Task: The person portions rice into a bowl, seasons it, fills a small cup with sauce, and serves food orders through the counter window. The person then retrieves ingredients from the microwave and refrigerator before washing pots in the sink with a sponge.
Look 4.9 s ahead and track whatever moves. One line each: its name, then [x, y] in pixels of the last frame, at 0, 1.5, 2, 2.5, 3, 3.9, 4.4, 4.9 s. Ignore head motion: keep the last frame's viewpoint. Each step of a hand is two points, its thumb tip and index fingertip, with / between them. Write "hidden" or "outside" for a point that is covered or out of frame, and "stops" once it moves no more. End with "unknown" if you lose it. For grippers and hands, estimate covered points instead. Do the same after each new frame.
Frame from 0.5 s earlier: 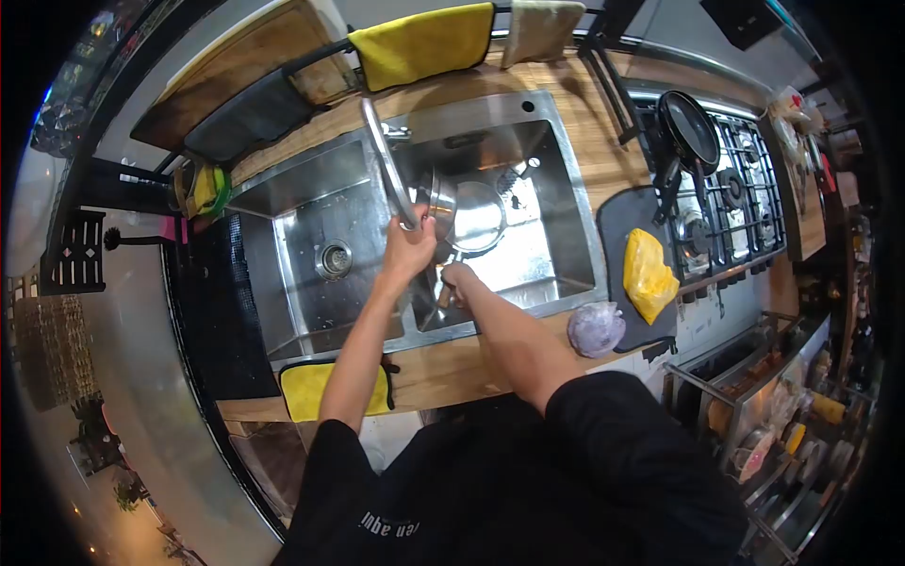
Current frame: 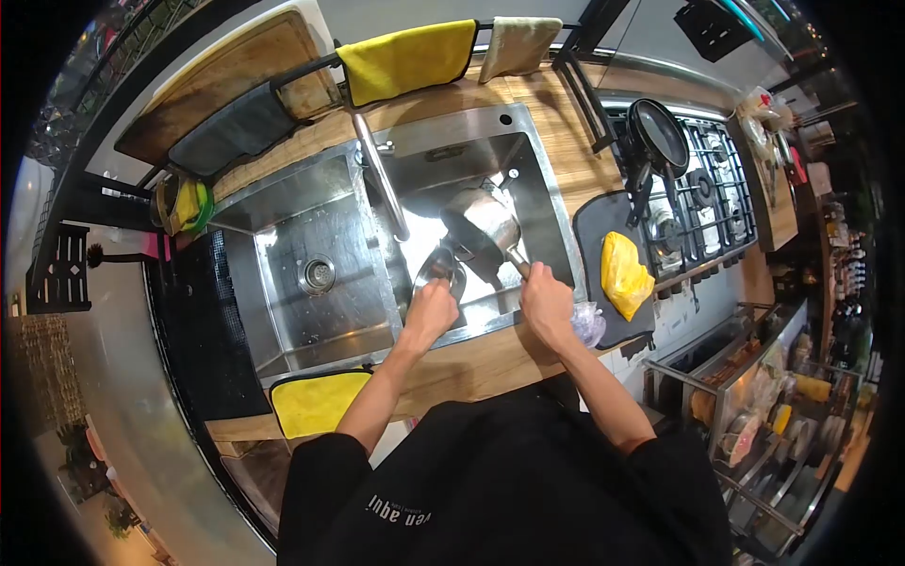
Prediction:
steel saucepan with wooden handle: [481, 231] [398, 238] [422, 225] [432, 234] [441, 241] [456, 227] [450, 228] [441, 218]
yellow sponge: [187, 202] [187, 202] [165, 209] [137, 219] [435, 207] [418, 208] [408, 220] hidden
round steel bowl: [440, 269] hidden hidden [463, 269] stops
left hand: [448, 296]/[446, 292] [409, 302]/[413, 318] [401, 288]/[404, 300] [409, 263]/[409, 281] [424, 274]/[432, 291] [446, 261]/[450, 286] [434, 259]/[436, 283] [422, 248]/[428, 273]
right hand: [525, 281]/[534, 277] [396, 338]/[407, 332] [157, 193]/[161, 186] [150, 226]/[147, 207] [437, 225]/[443, 211] [414, 218]/[408, 214] [415, 232]/[411, 237] [435, 236]/[437, 236]

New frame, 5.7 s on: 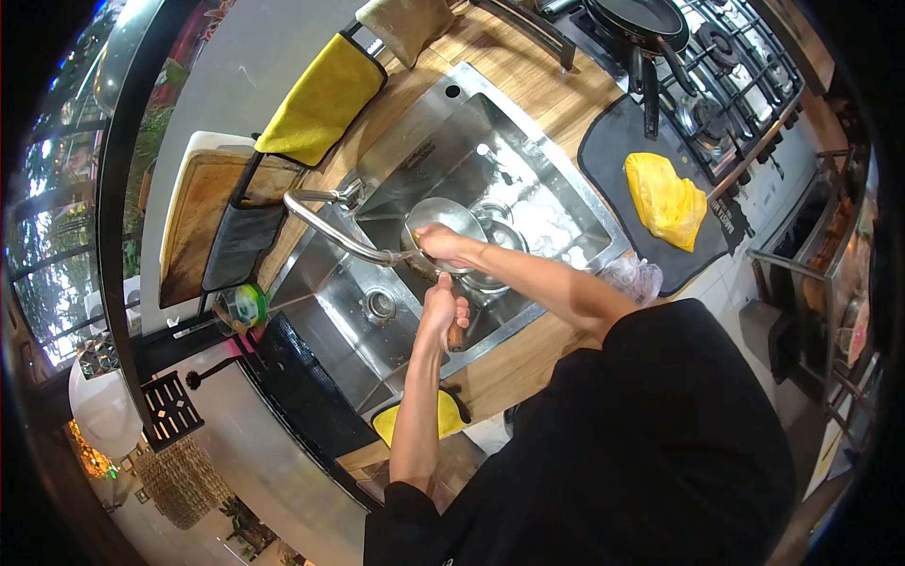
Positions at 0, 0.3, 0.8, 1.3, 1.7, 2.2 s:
steel saucepan with wooden handle: [443, 236] [432, 230] [428, 228] [446, 228] [434, 218] [436, 221]
yellow sponge: hidden hidden [445, 255] [418, 239] hidden hidden
left hand: [443, 270]/[455, 289] [432, 268]/[447, 286] [423, 266]/[439, 283] [442, 264]/[456, 281] [425, 254]/[440, 273] [430, 258]/[445, 276]
right hand: [421, 249]/[418, 257] [443, 242]/[446, 238] [442, 252]/[450, 245] [418, 244]/[419, 248] [447, 245]/[451, 247] [439, 251]/[442, 257]

